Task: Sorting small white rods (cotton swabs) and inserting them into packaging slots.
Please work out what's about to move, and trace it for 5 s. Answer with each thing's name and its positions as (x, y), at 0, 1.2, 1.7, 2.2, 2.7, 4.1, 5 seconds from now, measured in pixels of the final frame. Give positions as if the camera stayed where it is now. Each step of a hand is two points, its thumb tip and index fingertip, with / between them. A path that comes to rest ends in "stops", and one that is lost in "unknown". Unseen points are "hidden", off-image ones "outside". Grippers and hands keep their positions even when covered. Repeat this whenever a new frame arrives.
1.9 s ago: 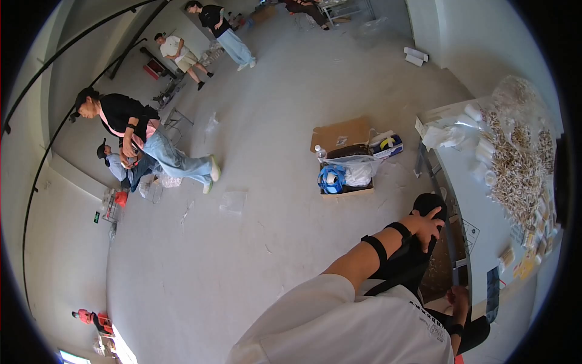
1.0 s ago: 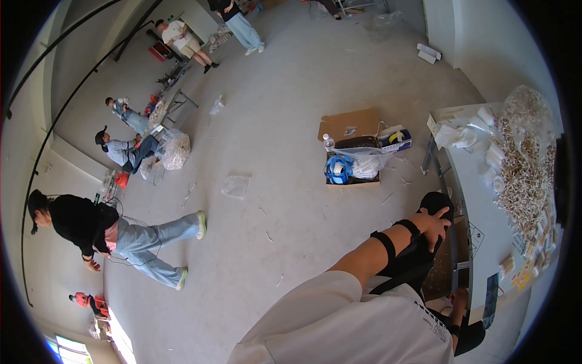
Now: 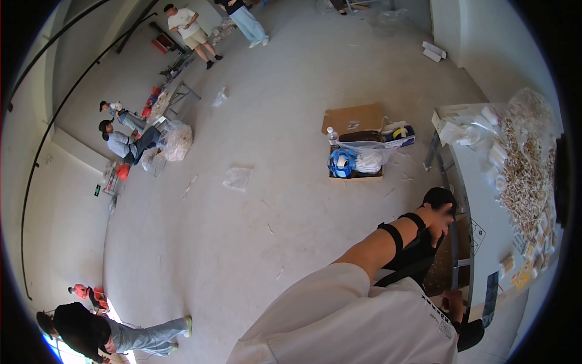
right hand: (446, 293)/(445, 298) (448, 291)/(447, 296) (447, 294)/(447, 299) (439, 287)/(437, 295) (443, 288)/(441, 293) (452, 287)/(452, 281) (451, 287)/(450, 281)

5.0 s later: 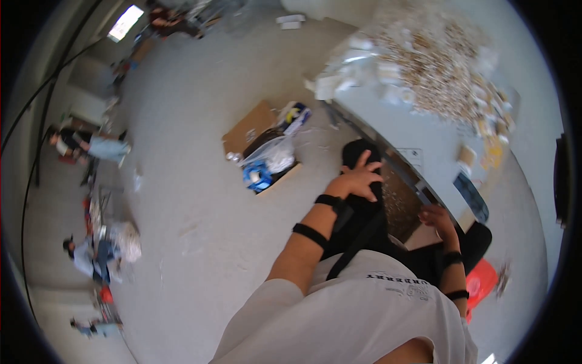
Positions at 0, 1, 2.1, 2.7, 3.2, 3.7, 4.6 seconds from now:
clear packet of cotton swabs: (466, 158) (465, 157) (417, 163) (410, 173) (408, 176) (404, 172) (415, 189)
left hand: (370, 204)/(379, 184) (362, 199)/(372, 180) (420, 172)/(423, 158) (415, 182)/(418, 167) (416, 186)/(417, 172) (397, 174)/(402, 162) (408, 193)/(412, 182)
right hand: (425, 213)/(422, 208) (467, 163)/(470, 169) (411, 168)/(421, 152) (400, 176)/(402, 164) (396, 179)/(396, 171) (403, 185)/(409, 168) (416, 197)/(420, 188)

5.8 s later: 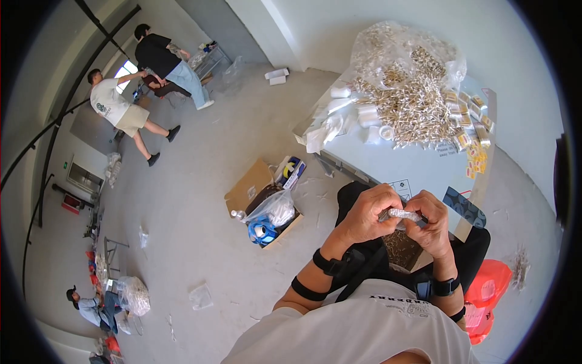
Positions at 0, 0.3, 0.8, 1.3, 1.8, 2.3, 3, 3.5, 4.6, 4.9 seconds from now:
clear packet of cotton swabs: (403, 215) (406, 212) (408, 214) (413, 212) (411, 211) (417, 209) (419, 204) (412, 202) (411, 206) (412, 206)
left hand: (395, 220)/(398, 208) (396, 219)/(400, 205) (398, 222)/(405, 207) (403, 221)/(402, 209) (404, 220)/(403, 207) (412, 217)/(408, 205) (414, 216)/(414, 204) (403, 209)/(401, 204) (411, 212)/(408, 198) (413, 213)/(408, 200)
right hand: (408, 221)/(409, 210) (409, 221)/(413, 209) (409, 224)/(412, 209) (408, 222)/(413, 209) (406, 222)/(415, 210) (408, 217)/(417, 205) (413, 212)/(422, 202) (412, 207)/(415, 199) (413, 215)/(417, 204) (414, 217)/(418, 205)

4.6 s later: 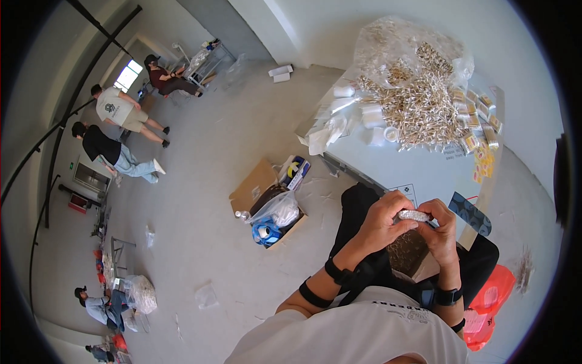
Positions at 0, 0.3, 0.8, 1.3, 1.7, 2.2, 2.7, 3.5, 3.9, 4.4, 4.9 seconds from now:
clear packet of cotton swabs: (414, 216) (415, 217) (418, 219) (403, 215) (390, 216) (414, 231) (437, 239) (444, 221) (485, 135) (480, 119) (480, 119)
left hand: (414, 222)/(411, 208) (416, 223)/(412, 211) (417, 223)/(412, 213) (412, 217)/(406, 206) (392, 212)/(383, 204) (410, 237)/(405, 226) (435, 242)/(434, 231) (437, 224)/(438, 212) (425, 211)/(426, 202) (369, 144)/(365, 145) (362, 148)/(359, 153)
right hand: (416, 225)/(420, 214) (417, 227)/(421, 215) (416, 225)/(421, 215) (406, 227)/(407, 217) (406, 223)/(405, 211) (419, 237)/(421, 228) (437, 246)/(440, 236) (442, 227)/(445, 224) (488, 142)/(487, 147) (476, 174)/(474, 173) (453, 196)/(452, 194)

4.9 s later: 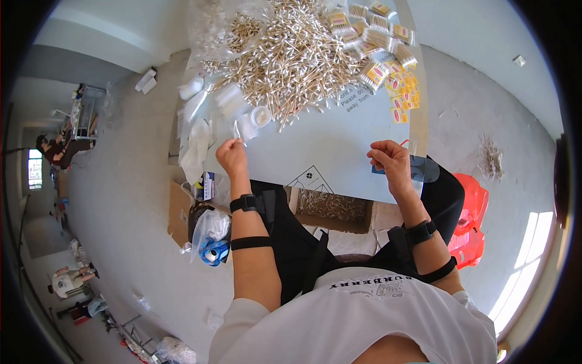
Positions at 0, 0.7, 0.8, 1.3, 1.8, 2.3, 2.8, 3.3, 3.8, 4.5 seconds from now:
small empty clear plastic bag: (238, 133) (328, 171) (332, 173) (363, 198) (360, 182) (363, 187) (363, 191) (363, 197) stops
left hand: (240, 138)/(239, 146) (327, 189)/(320, 189) (329, 190)/(324, 186) (354, 198)/(351, 199) (350, 187)/(346, 188) (356, 204)/(348, 204) (365, 202)/(354, 203) (365, 207)/(353, 212) (365, 205)/(353, 206) (360, 207)/(352, 210)
right hand: (373, 150)/(371, 147) (344, 177)/(339, 174) (347, 181)/(348, 181) (363, 204)/(366, 200) (365, 201)/(357, 165) (365, 188)/(370, 193) (362, 192)/(367, 197) stops

